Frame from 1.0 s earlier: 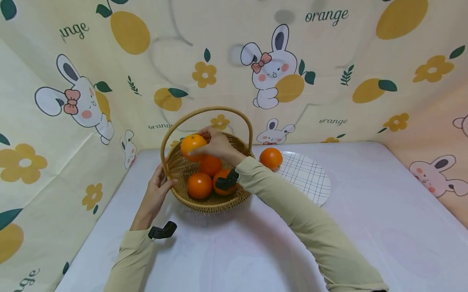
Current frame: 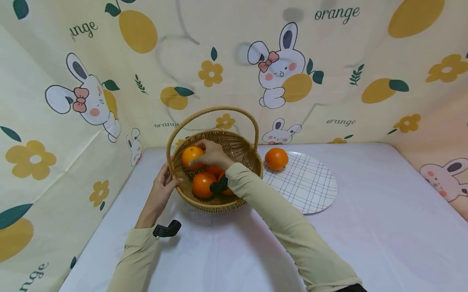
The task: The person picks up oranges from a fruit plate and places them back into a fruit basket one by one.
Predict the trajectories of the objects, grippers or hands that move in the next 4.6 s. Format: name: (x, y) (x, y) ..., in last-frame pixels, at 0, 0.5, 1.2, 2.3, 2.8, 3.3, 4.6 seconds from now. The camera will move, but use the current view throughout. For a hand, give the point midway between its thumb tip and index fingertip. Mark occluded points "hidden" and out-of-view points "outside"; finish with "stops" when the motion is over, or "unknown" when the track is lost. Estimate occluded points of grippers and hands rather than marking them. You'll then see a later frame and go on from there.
orange: (192, 157) (193, 163) (199, 165) stops
right hand: (197, 155) (197, 160) (202, 158) (205, 143) (226, 130) (277, 123) (283, 155)

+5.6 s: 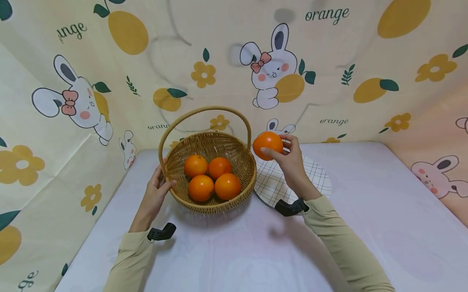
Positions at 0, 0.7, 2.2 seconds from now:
orange: (268, 146) (226, 148) (211, 166)
right hand: (275, 142) (230, 143) (213, 161)

